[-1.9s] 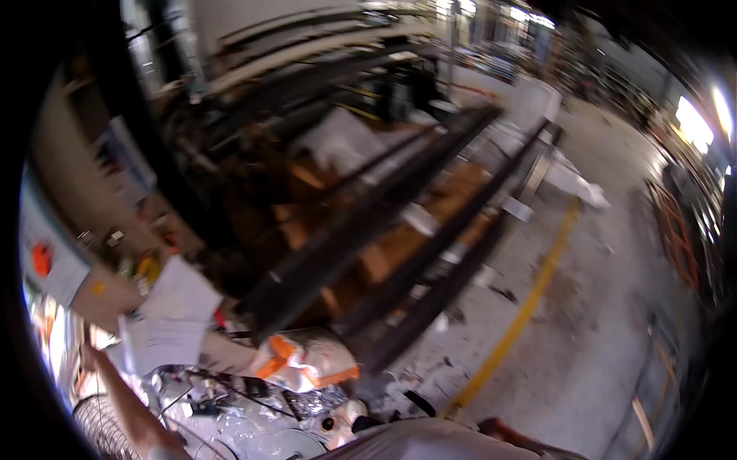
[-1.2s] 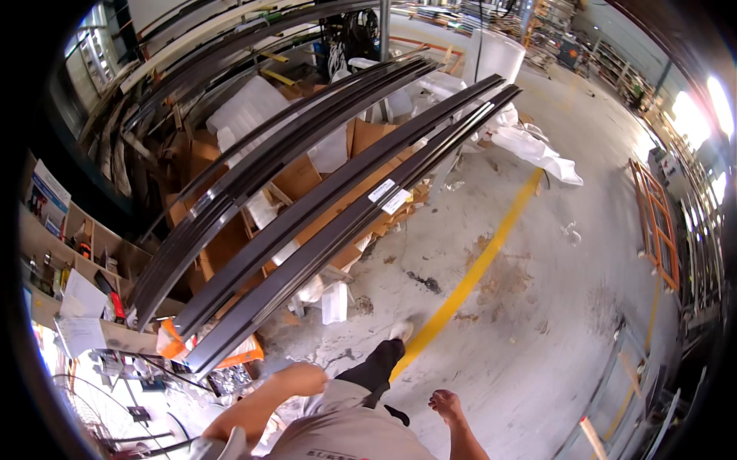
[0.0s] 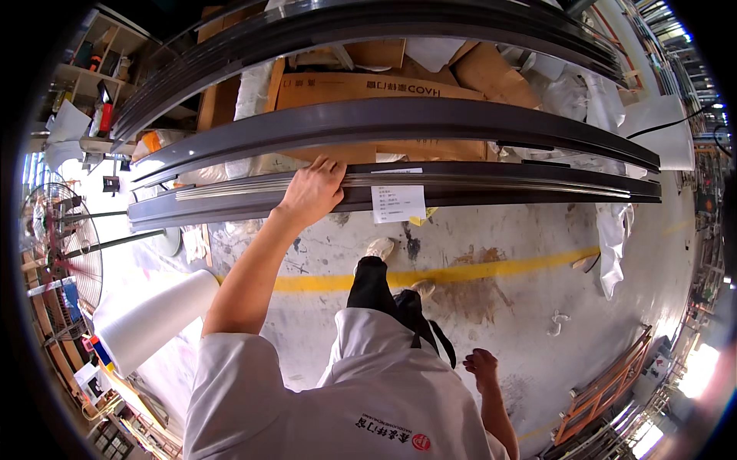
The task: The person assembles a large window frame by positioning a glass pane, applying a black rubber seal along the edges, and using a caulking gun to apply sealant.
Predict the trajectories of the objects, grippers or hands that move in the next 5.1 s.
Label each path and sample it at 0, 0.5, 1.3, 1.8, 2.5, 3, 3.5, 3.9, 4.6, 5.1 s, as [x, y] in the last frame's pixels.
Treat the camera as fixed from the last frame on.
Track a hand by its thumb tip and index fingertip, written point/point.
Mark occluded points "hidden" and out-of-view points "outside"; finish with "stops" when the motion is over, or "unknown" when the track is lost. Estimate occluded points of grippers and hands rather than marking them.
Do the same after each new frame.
left hand: [338, 190]/[339, 170] [339, 183]/[345, 161] [347, 203]/[348, 189] [381, 288]/[379, 287] [455, 304]/[451, 303] [578, 300]/[574, 297] [608, 301]/[606, 299] [624, 293]/[621, 291] [692, 271]/[690, 275] [701, 221]/[700, 226]
right hand: [476, 354]/[472, 351] [469, 357]/[467, 355] [461, 357]/[459, 355] [462, 363]/[460, 360] [512, 375]/[508, 374] [524, 393]/[520, 392] [571, 372]/[570, 371] [631, 356]/[630, 356] [710, 279]/[711, 274] [716, 228]/[716, 225]

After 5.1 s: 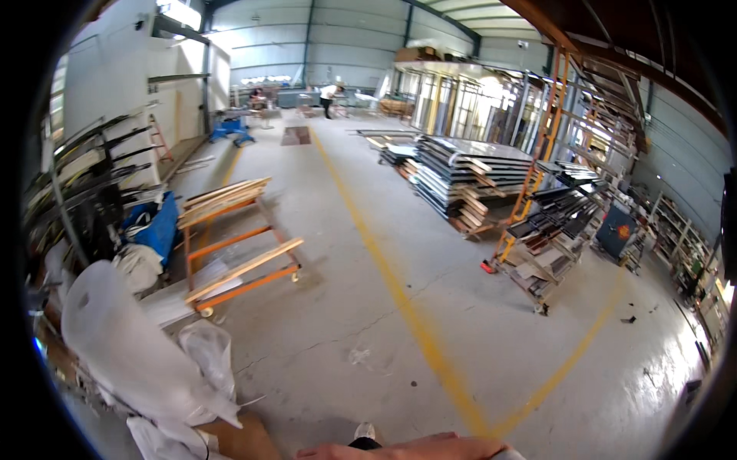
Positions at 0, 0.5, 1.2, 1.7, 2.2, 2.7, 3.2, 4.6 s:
left hand: [437, 438]/[448, 451] [423, 269]/[431, 282] [393, 174]/[399, 177] [373, 144]/[374, 145] [352, 130]/[356, 131] [337, 128]/[335, 130] [316, 133]/[315, 135] [315, 116]/[315, 118]
right hand: outside [374, 221]/[371, 218] [361, 138]/[360, 139] [353, 117]/[353, 118] [336, 110]/[336, 111] stops

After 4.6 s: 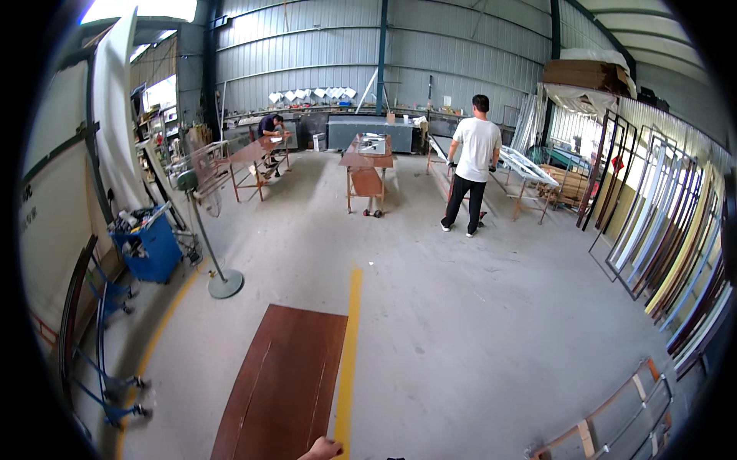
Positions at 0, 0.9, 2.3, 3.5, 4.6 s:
left hand: [335, 449]/[334, 453] [340, 294]/[340, 299] [405, 163]/[404, 165] [404, 138]/[404, 139] [436, 143]/[436, 144]
right hand: outside [410, 247]/[409, 251] [419, 176]/[419, 178] [416, 141]/[415, 142] [426, 148]/[425, 150]

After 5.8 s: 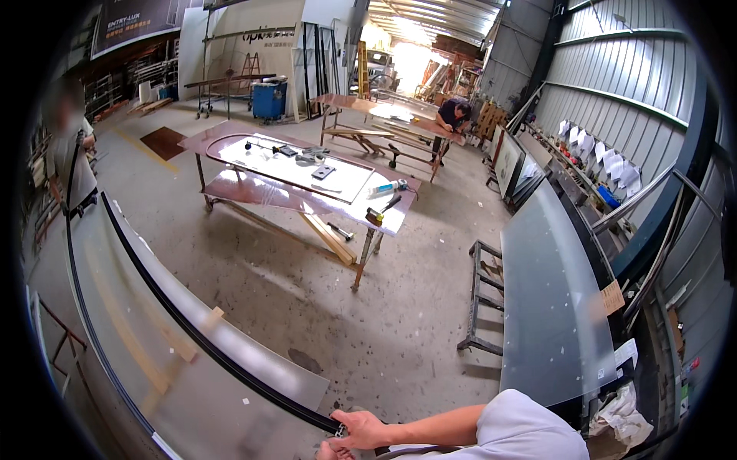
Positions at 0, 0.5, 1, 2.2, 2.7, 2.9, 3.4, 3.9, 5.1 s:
black L-shaped frame section: [184, 322] [182, 327] [176, 289] [193, 300] [183, 325] [215, 341] [211, 331] [186, 308] [219, 346]
strip of white tape with handwriting: hidden hidden hidden [277, 358] [277, 358] [277, 358] [271, 373] [275, 385] [253, 308]
left hand: [337, 444]/[344, 445] [330, 449]/[334, 447] outside outside [315, 434]/[311, 447] [324, 424]/[317, 433] [342, 423]/[326, 428] [344, 429]/[328, 437] [348, 426]/[327, 437]
right hand: [331, 441]/[334, 422] outside/[322, 434] [253, 380]/[260, 382] [215, 337]/[219, 343] [248, 381]/[249, 384] [282, 377]/[281, 379] [245, 363]/[238, 357] [238, 364]/[238, 363] [264, 379]/[260, 380]

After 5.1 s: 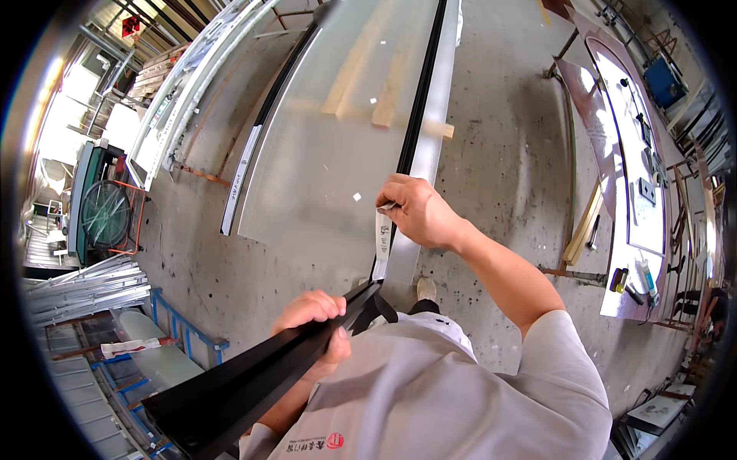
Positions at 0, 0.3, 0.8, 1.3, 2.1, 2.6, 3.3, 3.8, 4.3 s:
black L-shaped frame section: [411, 140] [411, 146] [419, 123] [456, 109] stops
black L-shaped frame section: [280, 80] [280, 80] [280, 80] [280, 80] [280, 80] [280, 80] [307, 61] [334, 37] [348, 35]
strip of white tape with handwriting: [382, 239] [300, 214] [393, 420] outside [106, 327] [151, 259] [129, 129] [177, 79] hidden
left hand: [345, 334]/[323, 315] [353, 329]/[332, 310] [349, 328]/[336, 306] [370, 364]/[377, 338] [206, 307]/[212, 305] [169, 263]/[173, 266] [196, 157]/[201, 158] [248, 131]/[253, 134] [306, 135]/[310, 142]
right hand: [390, 209]/[387, 205] [440, 210]/[446, 203] [482, 231]/[486, 228] [401, 345]/[392, 340] [212, 321]/[206, 314] [213, 218]/[214, 216] [302, 157]/[304, 157] [293, 167]/[293, 167] [287, 174]/[291, 176]

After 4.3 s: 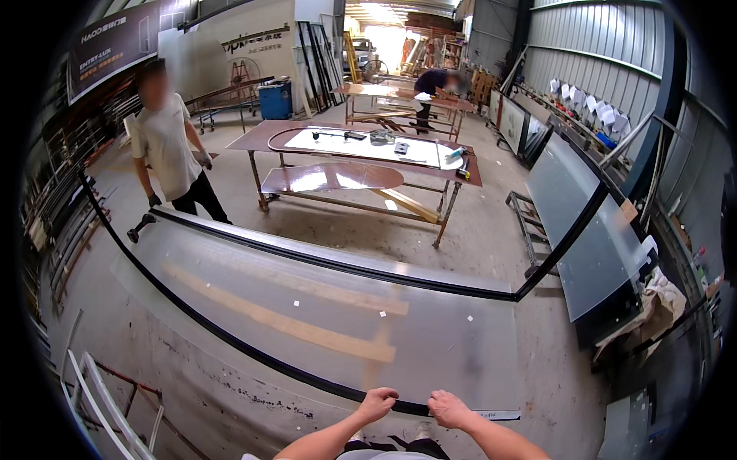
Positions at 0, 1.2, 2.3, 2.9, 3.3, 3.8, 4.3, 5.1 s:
black L-shaped frame section: [248, 350] [314, 391] [260, 371] [260, 371] [277, 367] [280, 349] [268, 361] [337, 391]
strip of white tape with handwriting: [497, 415] [551, 409] [517, 400] [448, 432] [425, 432] [386, 405] [307, 392] [289, 395]
left hand: [392, 399]/[397, 395] [376, 401]/[381, 401] [416, 393]/[421, 394] [446, 422]/[446, 427] [419, 414]/[421, 419] [353, 392]/[356, 390] [294, 371]/[297, 378] [282, 372]/[283, 376]
right hand: [434, 412]/[436, 408] [583, 410]/[578, 418] [489, 403]/[494, 407] [447, 422]/[459, 405] [472, 420]/[479, 405] [487, 421]/[489, 407] [488, 428]/[490, 411] [484, 428]/[485, 418]

